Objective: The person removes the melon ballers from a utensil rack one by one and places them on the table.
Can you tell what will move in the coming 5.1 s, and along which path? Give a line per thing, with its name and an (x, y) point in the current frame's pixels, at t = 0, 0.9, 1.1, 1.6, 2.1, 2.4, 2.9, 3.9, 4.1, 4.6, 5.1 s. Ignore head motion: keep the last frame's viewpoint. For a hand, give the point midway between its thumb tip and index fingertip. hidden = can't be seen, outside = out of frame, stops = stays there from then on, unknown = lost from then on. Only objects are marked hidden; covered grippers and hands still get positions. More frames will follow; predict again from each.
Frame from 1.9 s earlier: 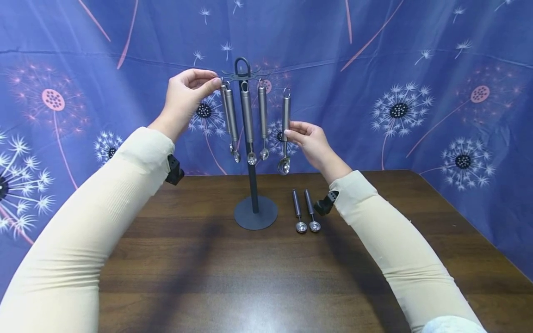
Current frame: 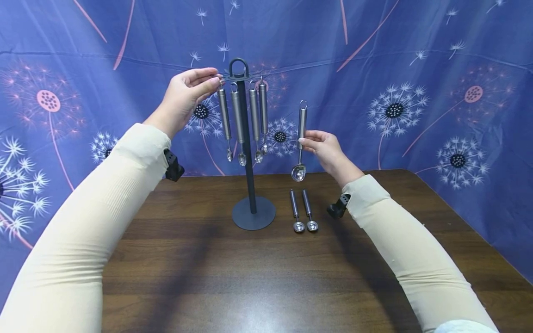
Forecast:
large steel melon baller: (301, 142) (316, 152) (317, 156) (321, 166) (324, 180) (324, 184) (323, 193) (323, 208) stops
right hand: (306, 136) (320, 147) (322, 151) (326, 160) (328, 172) (328, 177) (328, 186) (327, 201) stops

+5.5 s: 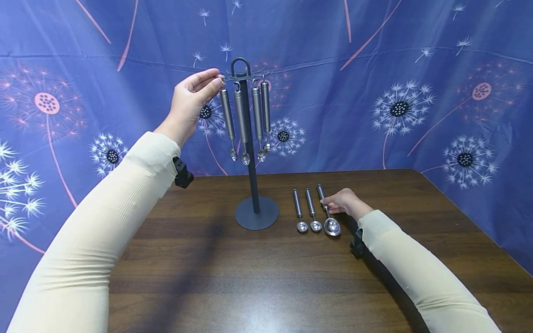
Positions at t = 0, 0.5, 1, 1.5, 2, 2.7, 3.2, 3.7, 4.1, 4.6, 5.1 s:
small round steel melon baller: (267, 116) (267, 116) (267, 116) (267, 116) (267, 116) (267, 116) (267, 116) (266, 114) (274, 112) (281, 113) (287, 118)
right hand: (332, 202) (338, 199) (329, 187) (316, 170) (298, 150) (277, 118) (274, 111) (271, 111) (279, 109) (286, 111) (292, 115)

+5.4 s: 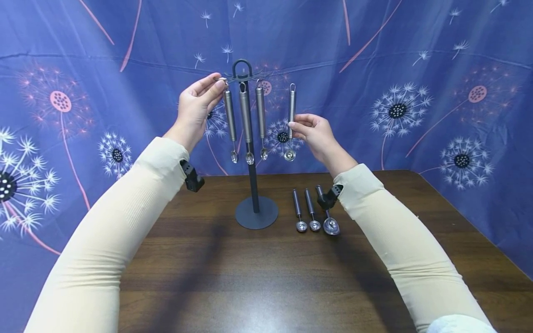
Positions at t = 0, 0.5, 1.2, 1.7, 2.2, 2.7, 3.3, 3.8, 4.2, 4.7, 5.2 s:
small round steel melon baller: (291, 122) (302, 132) (314, 141) (315, 148) (322, 152) (329, 157) (330, 161) (332, 162) (334, 165) (337, 173) (338, 182)
right hand: (296, 119) (306, 130) (320, 138) (321, 145) (328, 149) (335, 154) (336, 158) (337, 158) (340, 162) (342, 169) (345, 179)

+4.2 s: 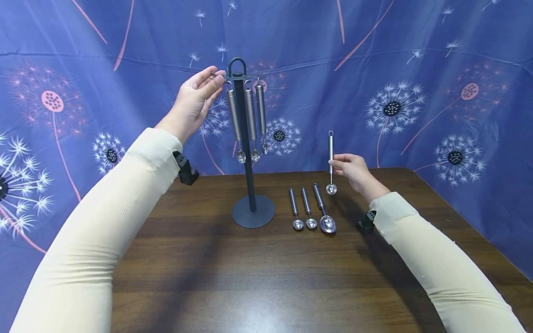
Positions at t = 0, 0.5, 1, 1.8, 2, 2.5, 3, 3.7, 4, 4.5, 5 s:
small round steel melon baller: (331, 163) (333, 171) (334, 179) (335, 191) (334, 193) (334, 199) (333, 203) (332, 206) (332, 205) (332, 206) (332, 210)
right hand: (336, 160) (339, 167) (341, 177) (343, 189) (343, 192) (341, 198) (343, 201) (341, 203) (343, 202) (345, 201) (347, 197)

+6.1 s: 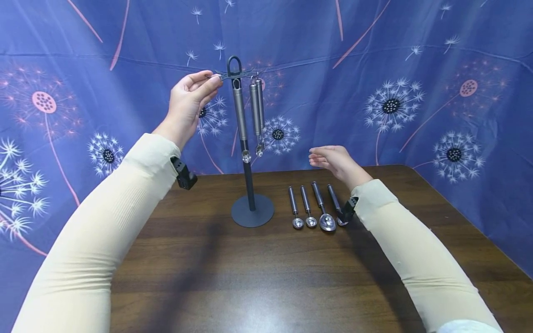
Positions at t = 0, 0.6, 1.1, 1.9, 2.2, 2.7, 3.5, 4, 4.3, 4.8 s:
small oval steel melon baller: (261, 112) (261, 112) (261, 112) (265, 107) (271, 107) (284, 115) (302, 126) (312, 135) (316, 143) (325, 155)
right hand: (317, 151) (291, 123) (269, 111) (269, 107) (275, 106) (286, 114) (305, 124) (315, 134) (320, 140) (329, 151)

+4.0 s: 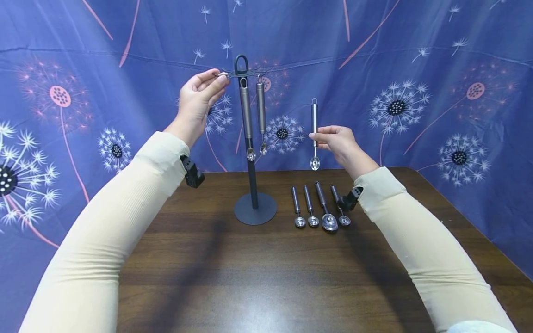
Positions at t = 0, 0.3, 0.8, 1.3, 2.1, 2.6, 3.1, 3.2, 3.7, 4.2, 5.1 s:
small oval steel melon baller: (315, 134) (319, 142) (328, 154) (339, 163) (349, 186) (352, 196) (352, 203) stops
right hand: (318, 133) (323, 139) (332, 151) (343, 161) (354, 186) (357, 196) (357, 201) (357, 201) (357, 204) (360, 201) (364, 198)

